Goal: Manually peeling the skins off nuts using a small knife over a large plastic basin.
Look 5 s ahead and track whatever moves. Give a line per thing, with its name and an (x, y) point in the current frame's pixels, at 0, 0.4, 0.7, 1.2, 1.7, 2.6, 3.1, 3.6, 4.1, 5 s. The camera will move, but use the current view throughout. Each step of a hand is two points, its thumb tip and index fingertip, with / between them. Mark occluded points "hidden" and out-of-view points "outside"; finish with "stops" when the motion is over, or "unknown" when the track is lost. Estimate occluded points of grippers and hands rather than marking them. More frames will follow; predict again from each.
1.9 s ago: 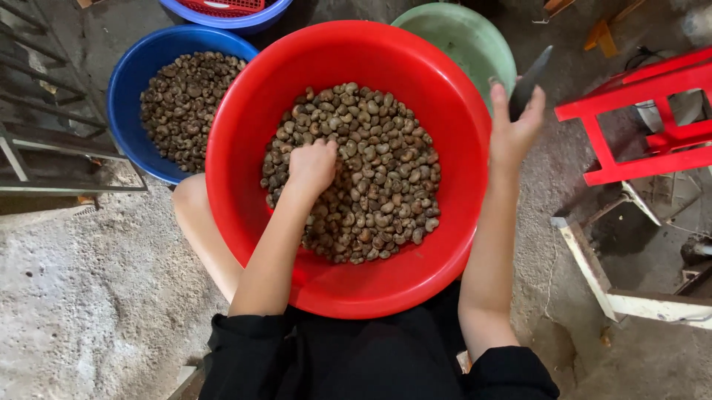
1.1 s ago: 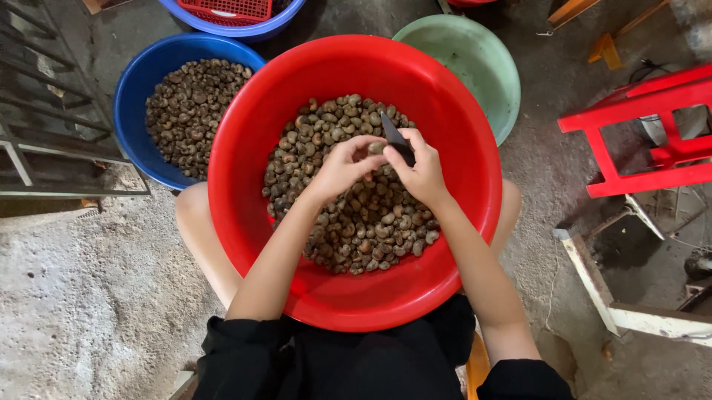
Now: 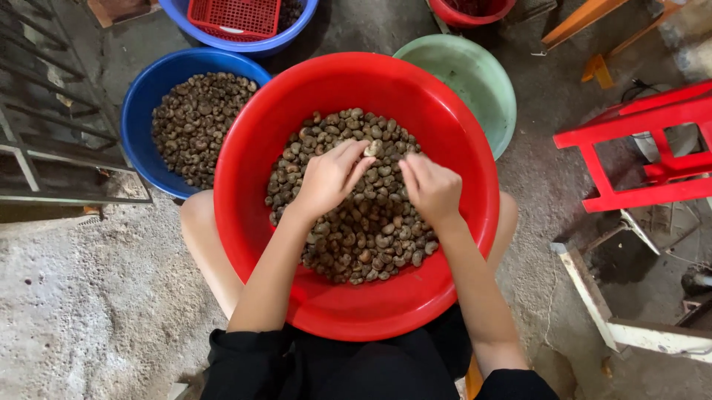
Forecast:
small dark knife: (405, 158) (412, 150) (405, 152) (414, 144) (404, 151) (409, 150) (403, 158) (400, 161) (406, 154) (458, 126)
cashew nut: (372, 148) (371, 147) (375, 153) (395, 157) (379, 144) (384, 159) (384, 158) (382, 156) (387, 161) hidden
left hand: (369, 158)/(369, 144) (370, 159)/(370, 145) (372, 162)/(373, 148) (381, 161)/(392, 157) (372, 153)/(383, 151) (386, 167)/(382, 158) (383, 167)/(381, 164) (387, 165)/(386, 173) (387, 171)/(383, 167) (373, 211)/(374, 205)
right hand: (403, 161)/(409, 153) (410, 159)/(416, 153) (403, 156)/(409, 152) (403, 161)/(400, 149) (403, 159)/(405, 159) (394, 165)/(393, 161) (408, 161)/(403, 159) (407, 164)/(405, 158) (407, 162)/(403, 158) (446, 131)/(460, 121)

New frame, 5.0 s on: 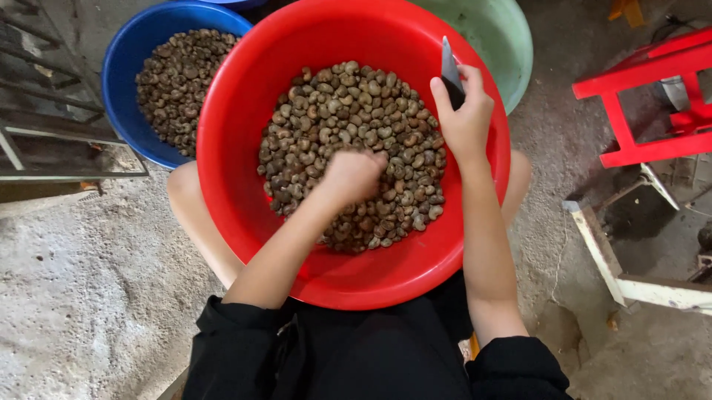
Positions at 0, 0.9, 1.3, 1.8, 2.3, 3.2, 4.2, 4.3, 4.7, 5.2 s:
small dark knife: (452, 78) (392, 103) (390, 113) (384, 113) (396, 116) (381, 105) (396, 98) (393, 109) (382, 121) (386, 114)
cashew nut: hidden (362, 102) (362, 108) (364, 109) (378, 123) (351, 101) (367, 118) stops
left hand: (366, 178)/(366, 171) (354, 112)/(365, 107) (353, 114)/(361, 111) (351, 115)/(367, 115) (374, 133)/(372, 121) (352, 109)/(351, 89) (372, 130)/(374, 118) (365, 124)/(360, 114) (362, 123)/(361, 117) (365, 130)/(371, 128)
right hand: (438, 83)/(454, 71) (393, 110)/(396, 102) (397, 116)/(399, 108) (390, 115)/(395, 108) (380, 121)/(383, 110) (390, 117)/(394, 107) (395, 116)/(394, 114) (398, 117)/(396, 114) (388, 122)/(394, 115) (387, 119)/(394, 117)

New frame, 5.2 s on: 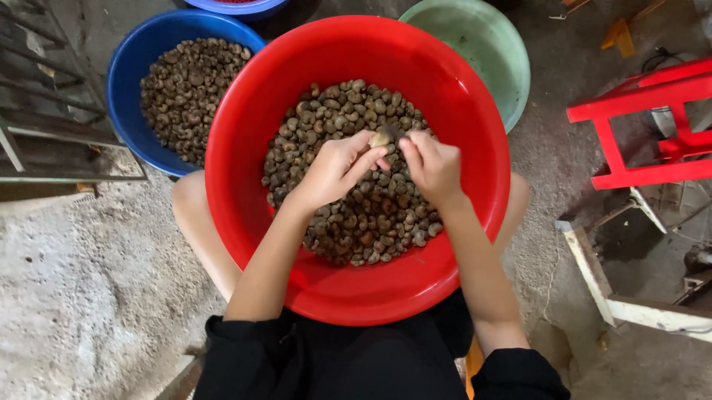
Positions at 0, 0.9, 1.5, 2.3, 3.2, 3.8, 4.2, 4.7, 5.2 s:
small dark knife: (398, 136) (408, 129) (415, 124) (504, 82) (460, 98) (384, 122) (394, 123) (397, 124) (404, 116)
cashew nut: (379, 139) (372, 135) (396, 151) hidden hidden hidden hidden hidden hidden
cashew nut: hidden hidden hidden hidden hidden (361, 113) (359, 117) (364, 121) (371, 131)
left hand: (381, 153)/(385, 150) (375, 143)/(371, 158) (395, 155)/(393, 162) (422, 224)/(416, 204) (406, 163)/(401, 155) (362, 122)/(356, 106) (359, 124)/(355, 110) (356, 125)/(353, 116) (375, 140)/(367, 127)
right hand: (399, 140)/(405, 139) (405, 135)/(400, 139) (402, 137)/(398, 126) (490, 86)/(490, 85) (451, 100)/(455, 101) (393, 133)/(396, 129) (398, 133)/(403, 129) (401, 130)/(406, 123) (406, 124)/(403, 128)

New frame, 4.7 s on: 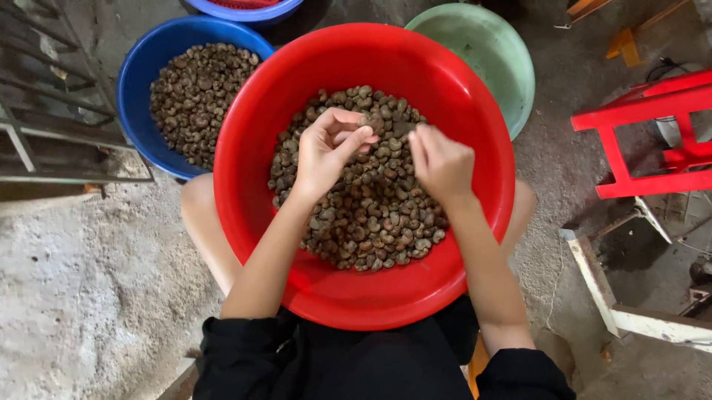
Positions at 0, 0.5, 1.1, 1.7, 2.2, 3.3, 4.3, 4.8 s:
small dark knife: (405, 129) (411, 121) (420, 128) (399, 128) (401, 125) (399, 141) (413, 133) (411, 140)
cashew nut: (373, 126) (379, 135) (397, 143) (373, 125) (379, 126) (376, 138) (384, 153) (389, 154)
left hand: (365, 129)/(362, 120) (383, 144)/(375, 131) (387, 150)/(393, 145) (374, 135)/(370, 128) (377, 139)/(379, 135) (382, 148)/(375, 144) (375, 153)/(384, 170) (381, 147)/(389, 169)
right hand: (408, 135)/(414, 129) (413, 130)/(411, 133) (403, 141)/(402, 131) (400, 136)/(409, 133) (404, 134)/(411, 134) (405, 146)/(410, 140) (411, 142)/(416, 138) (398, 152)/(390, 141)

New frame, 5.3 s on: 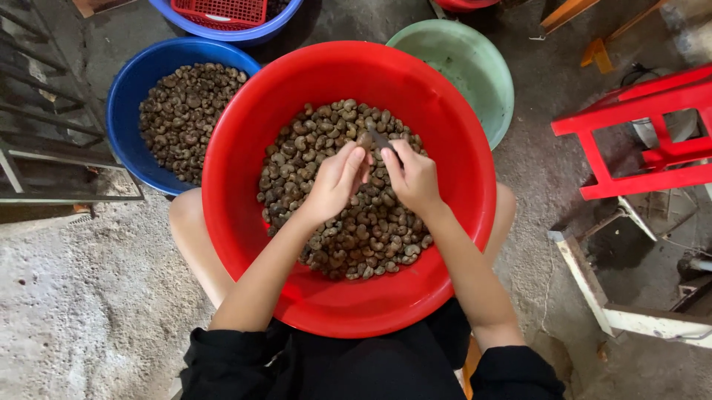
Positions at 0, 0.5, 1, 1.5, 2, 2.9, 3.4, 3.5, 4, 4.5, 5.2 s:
small dark knife: (383, 144) (396, 133) (511, 110) (445, 115) (402, 131) (373, 138) (382, 139) (386, 137) (387, 135) (403, 126) (387, 139)
cashew nut: (365, 141) (380, 151) hidden hidden hidden hidden hidden hidden hidden hidden hidden
cashew nut: hidden hidden hidden hidden hidden (359, 130) (361, 133) (365, 135) (360, 126) (377, 144) (360, 133)
left hand: (355, 147)/(370, 163) (365, 155)/(376, 176) (339, 170)/(316, 150) (400, 241)/(396, 214) (331, 163)/(329, 163) (358, 137)/(352, 128) (360, 143)/(355, 129) (363, 144)/(359, 132) (358, 137)/(356, 127) (374, 151)/(375, 133) (359, 142)/(360, 121)
right hand: (385, 151)/(386, 148) (384, 152)/(380, 137) (495, 105)/(517, 98) (430, 121)/(449, 102) (399, 135)/(404, 119) (382, 145)/(382, 138) (390, 144)/(393, 137) (389, 143)/(394, 136) (391, 140)/(395, 134) (390, 148)/(390, 139) (388, 145)/(398, 143)

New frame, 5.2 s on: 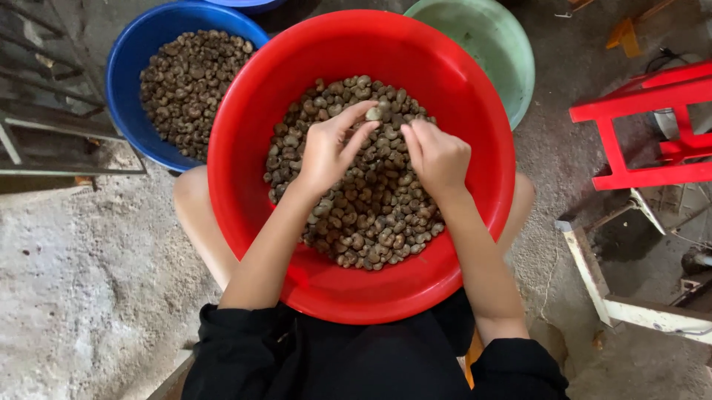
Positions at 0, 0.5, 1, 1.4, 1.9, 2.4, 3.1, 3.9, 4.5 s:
small dark knife: (402, 121) (407, 115) (412, 114) (413, 110) (398, 125) (403, 121) (416, 117) (415, 115) (511, 93)
cashew nut: (375, 113) (370, 110) (386, 135) (383, 125) (372, 122) (380, 128) (390, 138) (388, 135) hidden
left hand: (373, 123)/(375, 100) (371, 119)/(374, 102) (388, 141)/(388, 123) (386, 133)/(386, 123) (373, 131)/(369, 118) (377, 137)/(387, 129) (391, 153)/(387, 152) (384, 146)/(383, 144) (350, 148)/(323, 121)
right hand: (402, 128)/(412, 126) (403, 125)/(412, 124) (398, 129)/(400, 122) (407, 128)/(404, 127) (402, 135)/(410, 130) (408, 131)/(417, 124) (400, 136)/(398, 126) (406, 128)/(403, 129) (484, 92)/(527, 81)

